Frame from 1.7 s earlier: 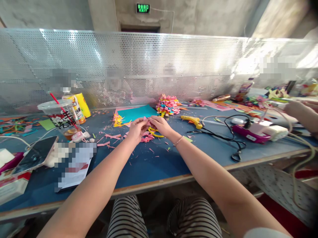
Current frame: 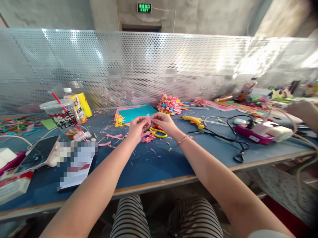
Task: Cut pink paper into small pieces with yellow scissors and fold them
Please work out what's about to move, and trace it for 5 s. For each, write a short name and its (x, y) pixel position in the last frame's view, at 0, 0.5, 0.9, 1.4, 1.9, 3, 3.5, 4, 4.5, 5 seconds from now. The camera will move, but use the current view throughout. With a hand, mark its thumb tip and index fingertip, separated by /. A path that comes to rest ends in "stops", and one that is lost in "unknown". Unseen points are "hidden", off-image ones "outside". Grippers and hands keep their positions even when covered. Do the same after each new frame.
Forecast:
right hand: (151, 120)/(151, 119) (151, 121)/(152, 120) (152, 122)/(152, 121) (153, 121)/(152, 121) (153, 120)/(151, 121) (154, 123)/(147, 120) (153, 120)/(151, 124) (150, 119)/(154, 125) (153, 119)/(156, 124) (151, 120)/(156, 125)

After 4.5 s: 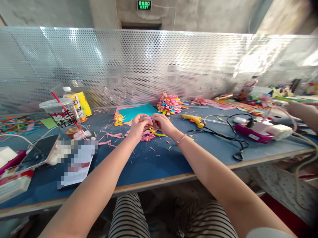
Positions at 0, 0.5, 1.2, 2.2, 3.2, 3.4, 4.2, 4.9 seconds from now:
small pink paper piece: (151, 120) (150, 119) (150, 118) (140, 115) stops
yellow-handled scissors: (156, 132) (156, 132) (156, 132) hidden (150, 121) (150, 121) (153, 119) (150, 122)
left hand: (151, 119)/(147, 116) (153, 119)/(149, 119) (151, 119)/(149, 119) (141, 111)/(139, 114) (140, 111)/(138, 113) (140, 111)/(138, 112) (138, 112)/(135, 112) (139, 112)/(135, 113)

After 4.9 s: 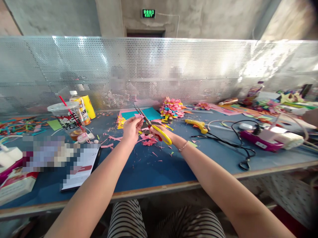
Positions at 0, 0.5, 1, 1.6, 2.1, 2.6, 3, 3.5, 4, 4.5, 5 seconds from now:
small pink paper piece: (142, 118) (142, 118) (141, 118) (150, 124) (151, 124) (150, 124) (151, 124) stops
yellow-handled scissors: (152, 126) (152, 126) (155, 124) (159, 137) stops
left hand: (142, 117)/(138, 118) (141, 117)/(138, 117) (141, 117)/(137, 117) (151, 124)/(148, 122) (150, 124)/(147, 122) (151, 125)/(148, 123) (151, 126)/(150, 124) (151, 125)/(150, 124) (152, 125)/(150, 125) (152, 125)/(151, 125) (154, 125)/(152, 124)
right hand: (149, 128)/(153, 134) (149, 127)/(153, 134) (151, 127)/(155, 131) (152, 122)/(152, 124) (150, 127)/(153, 124) (150, 126)/(151, 125) (150, 126)/(153, 126) (151, 125)/(153, 126) (150, 126)/(152, 127) (151, 127)/(153, 129) (152, 125)/(154, 126)

